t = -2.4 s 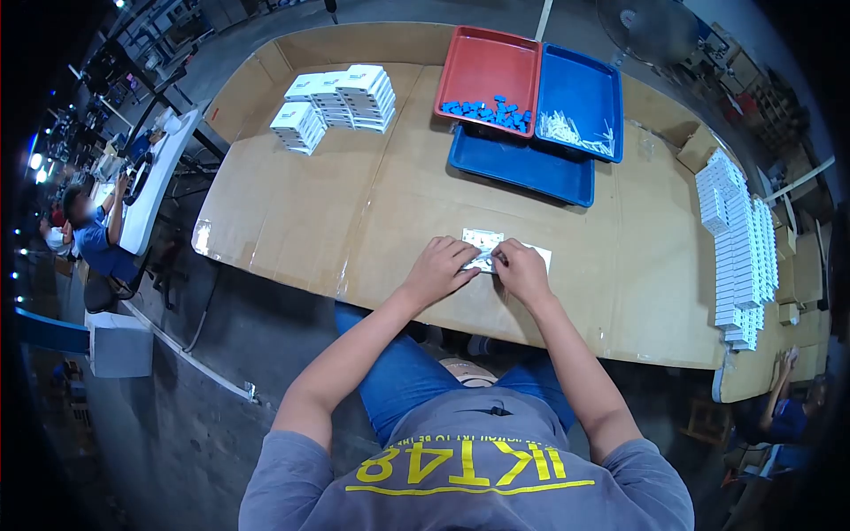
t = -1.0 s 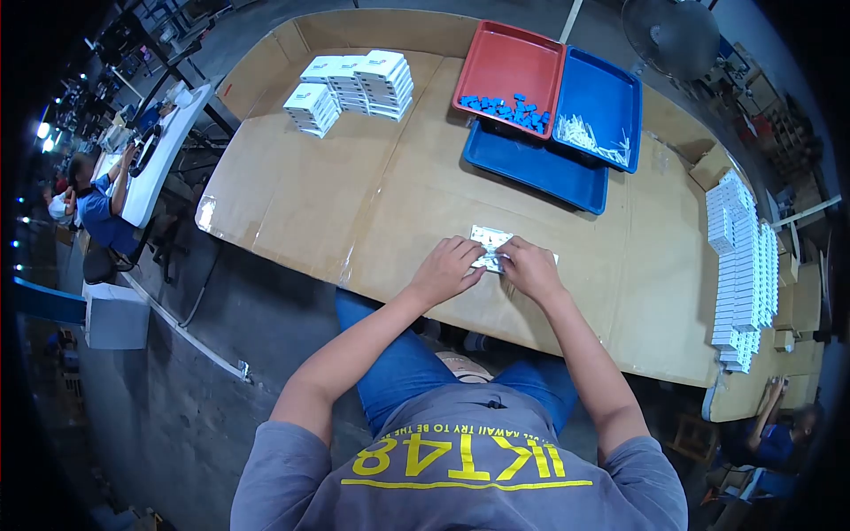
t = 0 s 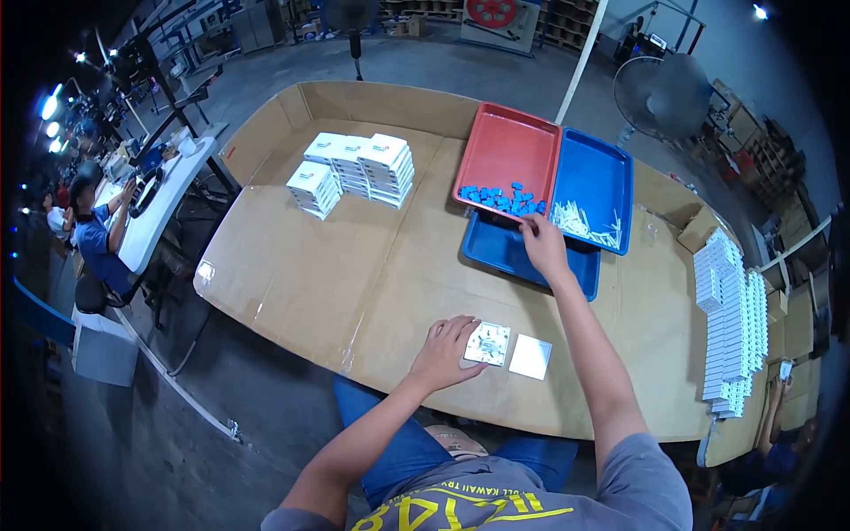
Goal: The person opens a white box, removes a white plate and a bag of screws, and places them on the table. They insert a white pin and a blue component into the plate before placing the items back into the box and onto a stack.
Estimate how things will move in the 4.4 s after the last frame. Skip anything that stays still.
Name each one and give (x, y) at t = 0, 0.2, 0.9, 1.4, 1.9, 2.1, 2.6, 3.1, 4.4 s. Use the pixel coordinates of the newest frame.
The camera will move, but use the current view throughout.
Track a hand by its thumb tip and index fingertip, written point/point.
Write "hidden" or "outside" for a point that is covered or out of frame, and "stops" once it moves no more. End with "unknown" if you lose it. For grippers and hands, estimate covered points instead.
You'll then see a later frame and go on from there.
white square socket base plate: (487, 344) (486, 342) (487, 343) (489, 348) (490, 368) (485, 369) (479, 368) stops
small blue component: hidden hidden (517, 164) (581, 234) (545, 358) (524, 377) (485, 345) (474, 347) (472, 348)
left hand: (483, 364)/(476, 322) (484, 363)/(476, 322) (484, 363)/(474, 323) (486, 369)/(478, 329) (486, 387)/(482, 342) (481, 390)/(473, 341) (476, 385)/(469, 339) (475, 384)/(466, 337) (472, 382)/(464, 333)
right hand: (525, 226)/(525, 219) (497, 198)/(499, 190) (519, 176)/(521, 173) (590, 238)/(588, 223) (545, 369)/(550, 347) (524, 387)/(527, 366) (485, 353)/(487, 341) (477, 357)/(479, 345) (496, 362)/(503, 335)

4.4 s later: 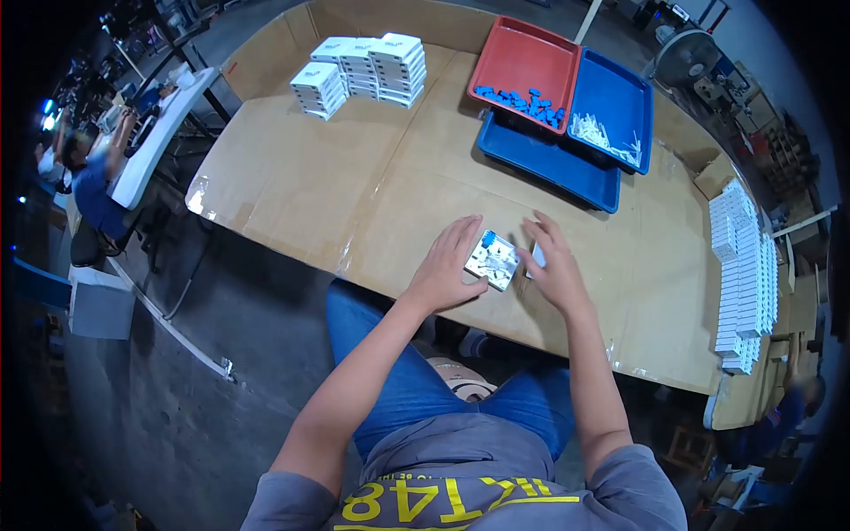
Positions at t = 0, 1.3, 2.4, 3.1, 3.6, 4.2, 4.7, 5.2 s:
white square socket base plate: (493, 259) (492, 320) (503, 352) (500, 362) (497, 365) (495, 367) (481, 364) (483, 367)
white square cover with logo: (537, 259) (552, 283) (544, 323) (507, 343) (500, 346) (497, 351) (491, 353) (492, 360)
small blue component: (489, 239) (514, 334) (521, 367) (520, 371) (516, 372) (513, 375) hidden hidden
left hand: (488, 280)/(480, 220) (468, 297)/(511, 294) (479, 326)/(521, 333) (480, 330)/(519, 332) (480, 330)/(515, 333) (479, 333)/(511, 337) (467, 332)/(500, 331) (467, 332)/(497, 330)
right hand: (516, 257)/(523, 227) (544, 299)/(561, 274) (562, 326)/(538, 300) (514, 355)/(500, 333) (502, 346)/(490, 335) (499, 344)/(490, 346) (494, 373)/(485, 342) (494, 390)/(486, 345)

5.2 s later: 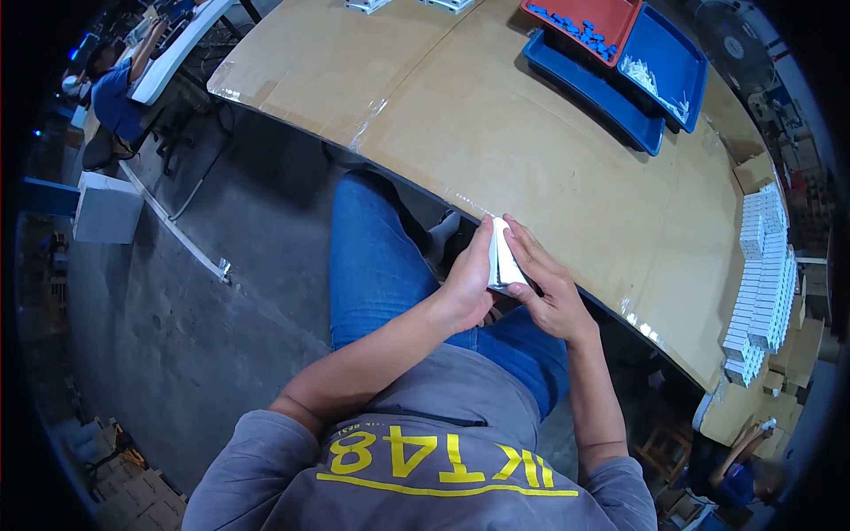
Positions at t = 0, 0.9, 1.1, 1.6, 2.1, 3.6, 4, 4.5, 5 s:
white square socket base plate: (495, 263) (542, 254) (549, 261) (519, 259) (532, 263) (511, 269) (511, 277) (507, 277) (505, 280)
white square cover with logo: (507, 258) (541, 272) (547, 278) (542, 262) (576, 253) (520, 246) (518, 256) (514, 258) (513, 262)
left hand: (483, 220)/(517, 228) (546, 275)/(552, 239) (552, 286)/(560, 242) (520, 220)/(551, 220) (511, 229)/(542, 236) (496, 225)/(537, 237) (501, 232)/(535, 243) (494, 236)/(529, 243) (496, 240)/(527, 246)
right hand: (504, 290)/(504, 232) (572, 267)/(567, 238) (578, 278)/(577, 237) (519, 305)/(560, 230) (587, 284)/(575, 224) (528, 251)/(510, 230) (529, 243)/(509, 242) (523, 240)/(503, 245) (520, 245)/(503, 248)

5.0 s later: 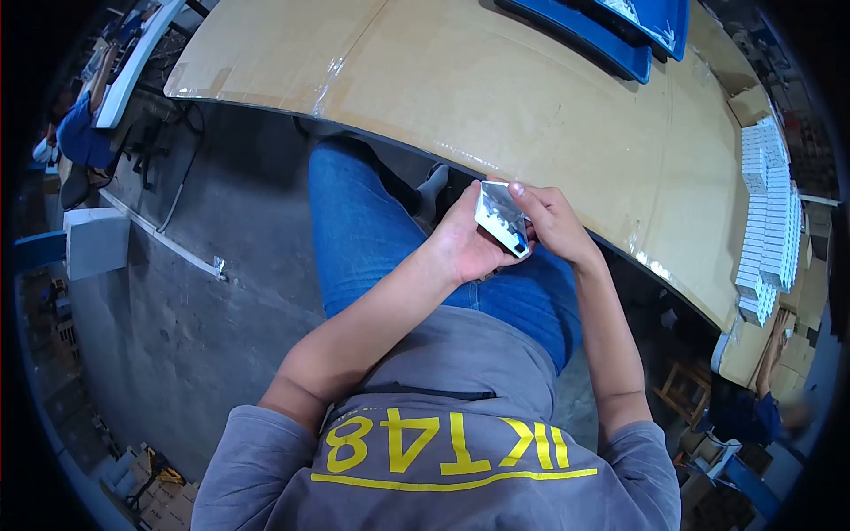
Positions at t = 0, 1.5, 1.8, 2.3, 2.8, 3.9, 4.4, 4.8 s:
white square socket base plate: (499, 227) (483, 227) (494, 226) (540, 204) (548, 199) (539, 204) (544, 223) (545, 218)
white square cover with logo: (505, 206) (497, 222) (506, 232) (545, 216) (549, 215) (535, 222) (542, 238) (541, 232)
left hand: (483, 184)/(518, 187) (466, 176)/(510, 180) (510, 194)/(527, 189) (546, 223)/(545, 182) (541, 225)/(546, 186) (537, 227)/(539, 180) (537, 248)/(543, 204) (542, 242)/(546, 192)
right hand: (510, 186)/(492, 192) (491, 260)/(485, 189) (507, 265)/(501, 191) (545, 220)/(563, 173) (565, 220)/(565, 183) (542, 230)/(551, 194) (548, 252)/(559, 212) (551, 242)/(561, 204)

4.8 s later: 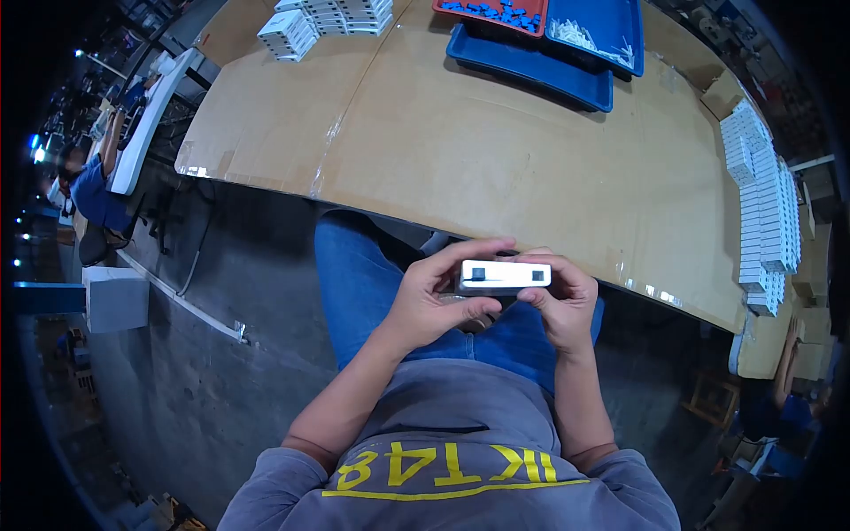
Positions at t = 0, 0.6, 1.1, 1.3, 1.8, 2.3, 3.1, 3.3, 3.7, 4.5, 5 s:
white square socket base plate: (505, 275) (493, 285) (488, 274) (492, 271) (492, 231) (574, 240) (761, 327) (768, 323) (785, 315) (792, 277) (791, 267)
white square cover with logo: (502, 288) (493, 295) (488, 283) (491, 280) (534, 264) (579, 245) (763, 325) (770, 322) (788, 314) (792, 277) (791, 267)
left hand: (501, 297)/(500, 253) (486, 305)/(493, 271) (481, 295)/(481, 266) (484, 293)/(483, 265) (472, 246)/(464, 218) (532, 288)/(538, 231) (641, 292)/(653, 275) (683, 303)/(697, 286) (689, 293)/(699, 266) stops
right hand: (515, 294)/(520, 259) (501, 303)/(507, 272) (505, 296)/(513, 263) (508, 290)/(515, 257) (543, 247)/(540, 223) (558, 281)/(608, 209) (767, 339)/(765, 328) (773, 331)/(771, 325) (787, 314)/(784, 313) (798, 275)/(793, 275) (799, 264)/(793, 263)

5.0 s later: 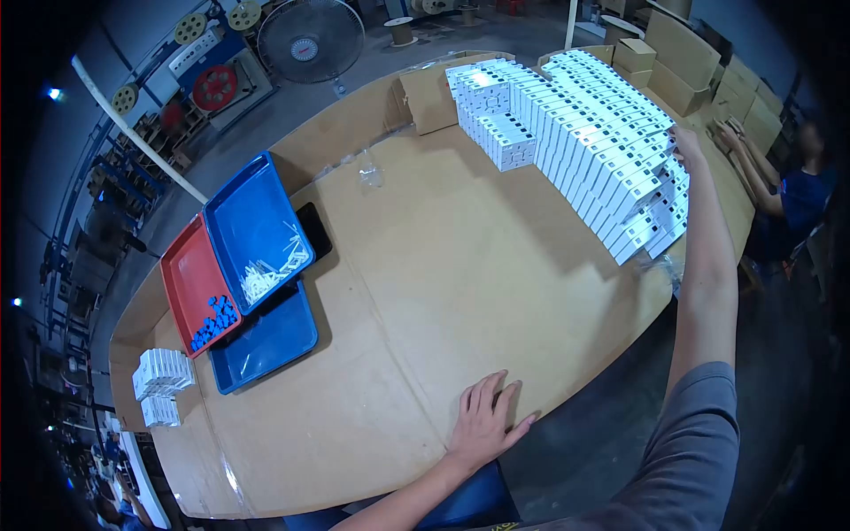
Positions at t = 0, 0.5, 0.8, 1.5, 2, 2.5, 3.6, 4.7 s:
white square box with logo: (161, 364) (161, 364) (161, 364) (161, 364) (161, 364) (152, 358) (238, 446) (350, 522)
left hand: (532, 418)/(515, 382) (525, 418)/(505, 392) (525, 423)/(505, 396) (290, 478)/(281, 471) (225, 488)/(212, 486) (224, 491)/(219, 491) (226, 495)/(221, 493) outside/(335, 520)
right hand: (670, 122)/(664, 129) (688, 151)/(690, 139) (593, 330)/(591, 313) (424, 451)/(420, 436) (184, 400)/(180, 382) (149, 389)/(137, 364) (241, 487)/(204, 471) outside

